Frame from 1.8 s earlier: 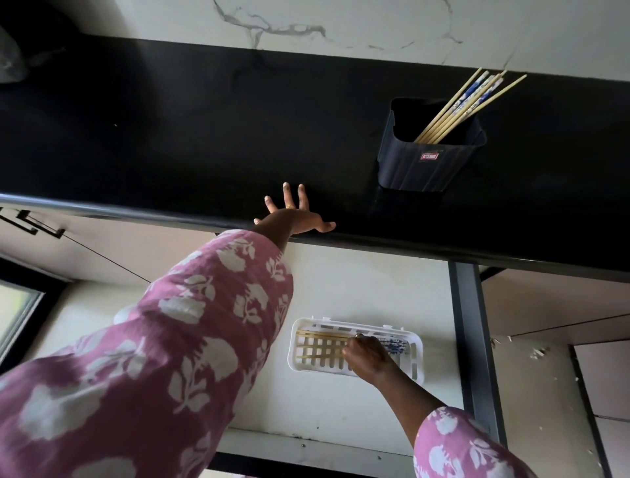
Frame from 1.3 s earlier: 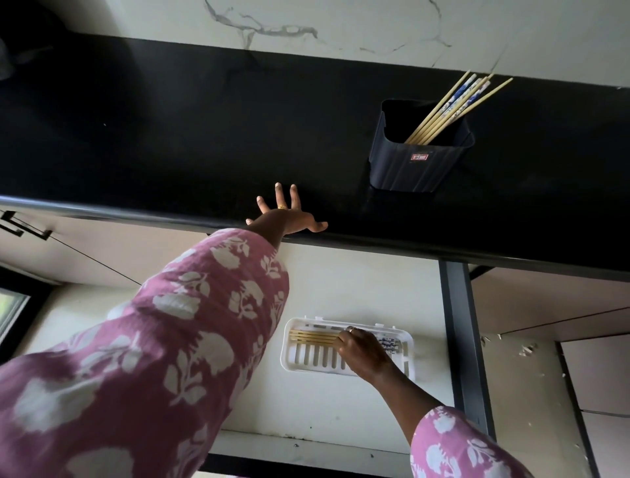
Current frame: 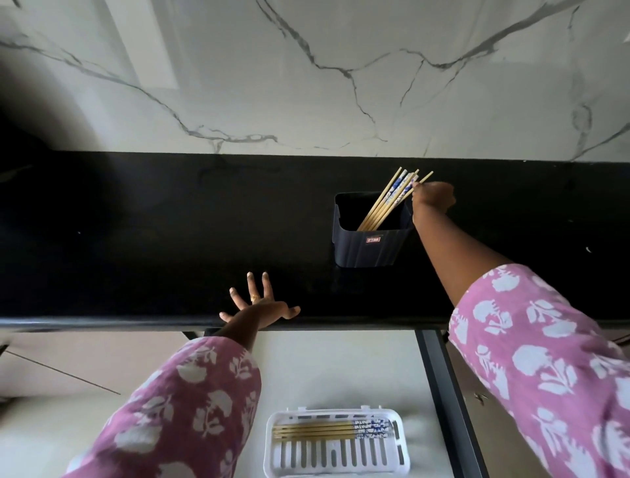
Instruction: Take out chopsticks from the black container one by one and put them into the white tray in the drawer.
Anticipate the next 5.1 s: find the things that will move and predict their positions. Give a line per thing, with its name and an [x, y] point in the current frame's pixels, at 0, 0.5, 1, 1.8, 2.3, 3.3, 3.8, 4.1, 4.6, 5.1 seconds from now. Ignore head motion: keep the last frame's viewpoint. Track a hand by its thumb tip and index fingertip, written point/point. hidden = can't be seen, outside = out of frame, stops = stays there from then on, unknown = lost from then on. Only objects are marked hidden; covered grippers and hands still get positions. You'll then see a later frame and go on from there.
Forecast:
wooden chopstick with blue-patterned end: [401, 201] [407, 199] [465, 154] [331, 429] [339, 452] [335, 465] stops
right hand: [416, 180]/[427, 187] [418, 179]/[421, 184] [498, 124]/[488, 132] [298, 427]/[300, 431] outside [326, 375]/[324, 379] [384, 233]/[389, 239] [415, 195]/[418, 192] [401, 186]/[406, 190] [403, 187]/[409, 187]

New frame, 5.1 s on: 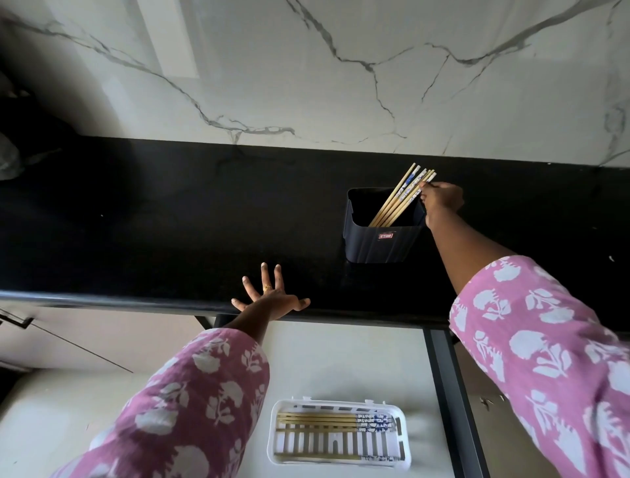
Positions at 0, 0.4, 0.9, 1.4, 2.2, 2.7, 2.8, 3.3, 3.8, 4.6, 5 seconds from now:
wooden chopstick with blue-patterned end: [409, 201] [437, 184] [416, 203] [373, 246] [336, 383] [336, 437] [332, 441] [336, 449] stops
left hand: [309, 299]/[279, 267] [308, 299]/[277, 267] [349, 207]/[355, 222] [352, 211]/[368, 213] [302, 277]/[286, 277] [300, 294]/[274, 264] stops
right hand: [419, 184]/[424, 185] [467, 156]/[462, 160] [476, 207]/[477, 213] [404, 275]/[407, 291] [330, 395]/[331, 395] [323, 427]/[330, 438] [313, 424]/[326, 433] [318, 435]/[325, 445] [360, 297]/[359, 305] [412, 181]/[423, 188] [409, 184]/[423, 189]

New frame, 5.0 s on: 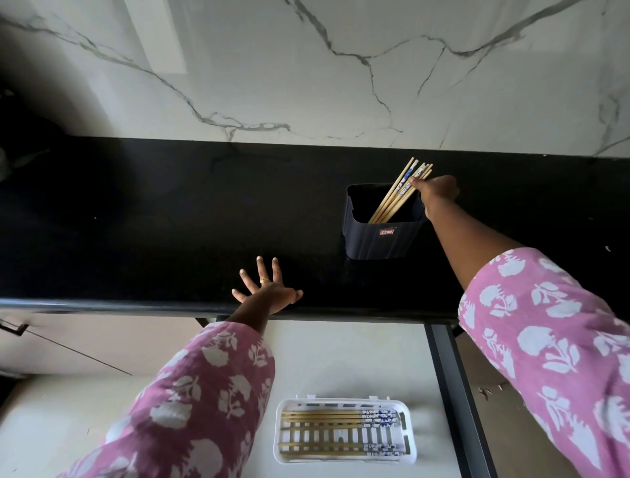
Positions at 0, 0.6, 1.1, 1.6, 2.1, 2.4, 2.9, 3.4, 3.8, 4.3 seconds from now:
wooden chopstick with blue-patterned end: [406, 197] [440, 182] [425, 215] [339, 384] [343, 432] [341, 438] stops
right hand: [409, 178]/[423, 183] [464, 159]/[464, 161] [461, 182]/[463, 180] [321, 348]/[321, 350] [315, 424]/[316, 422] [307, 428]/[306, 428] [320, 419]/[319, 422] [371, 271]/[371, 268] [417, 187]/[427, 182] [408, 179]/[417, 182]

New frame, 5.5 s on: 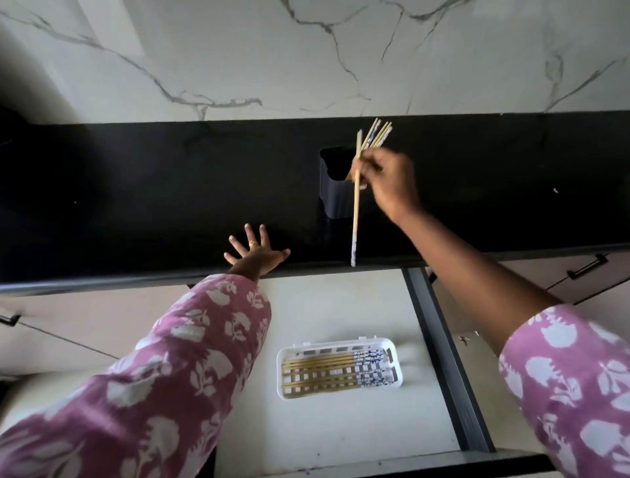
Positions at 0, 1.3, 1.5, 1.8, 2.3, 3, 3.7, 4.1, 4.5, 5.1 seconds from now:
wooden chopstick with blue-patterned end: [356, 198] [337, 369] [337, 371] [337, 371] [337, 371] [337, 371] hidden hidden hidden hidden
wooden chopstick with blue-patterned end: hidden [374, 150] [374, 150] [374, 150] [374, 150] [374, 154] [403, 122] [400, 131] [367, 170] [355, 205]
left hand: [291, 253]/[265, 229] [292, 249]/[266, 225] [292, 248]/[266, 225] [292, 247]/[266, 224] [291, 248]/[265, 225] [290, 248]/[264, 225] [290, 246]/[264, 223] [319, 173]/[310, 177] [343, 133]/[347, 128] [343, 159]/[351, 158]
right hand: [355, 162]/[352, 166] [323, 392]/[320, 387] [317, 348]/[317, 355] [336, 264]/[331, 275] [392, 135]/[390, 134] [380, 131]/[389, 134] [433, 85]/[431, 88] [457, 125]/[451, 128] [410, 214]/[412, 203] [352, 208]/[358, 202]

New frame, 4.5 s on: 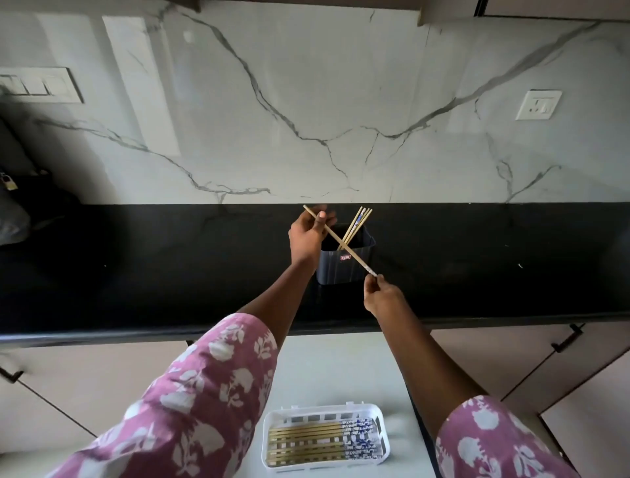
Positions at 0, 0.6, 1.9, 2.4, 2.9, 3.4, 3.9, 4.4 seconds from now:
wooden chopstick with blue-patterned end: [342, 242] [333, 268] [317, 428] [324, 437] [321, 430] hidden hidden hidden
left hand: [322, 216]/[327, 213] [324, 234]/[329, 233] [289, 313]/[267, 291] stops
right hand: [380, 278]/[379, 268] [332, 272]/[337, 267] [311, 417]/[315, 423] [320, 433]/[316, 436] [336, 430]/[330, 429] [338, 289]/[335, 296] [367, 214]/[371, 212] [356, 213]/[369, 220]

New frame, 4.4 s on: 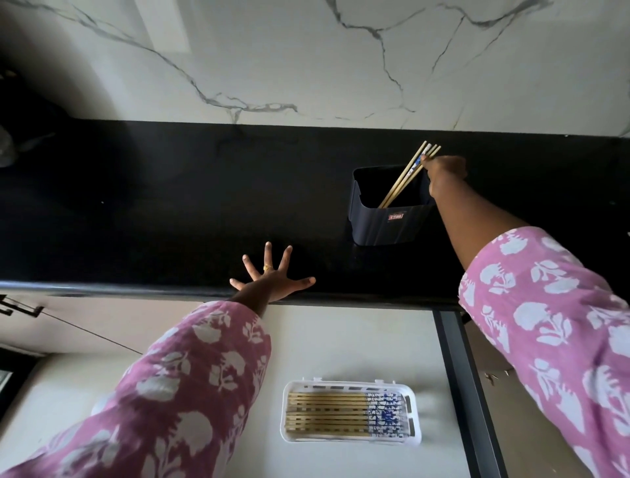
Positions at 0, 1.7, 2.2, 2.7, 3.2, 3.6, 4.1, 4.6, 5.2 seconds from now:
wooden chopstick with blue-patterned end: [411, 178] [345, 407] [346, 413] [346, 417] [346, 422] hidden hidden hidden hidden
wooden chopstick with blue-patterned end: hidden [408, 177] [408, 177] [408, 177] [408, 177] [408, 177] [408, 177] [405, 174] [434, 155]
left hand: [317, 282]/[291, 249] [321, 298]/[292, 253] stops
right hand: [417, 152]/[432, 163] [309, 399]/[306, 401] unknown

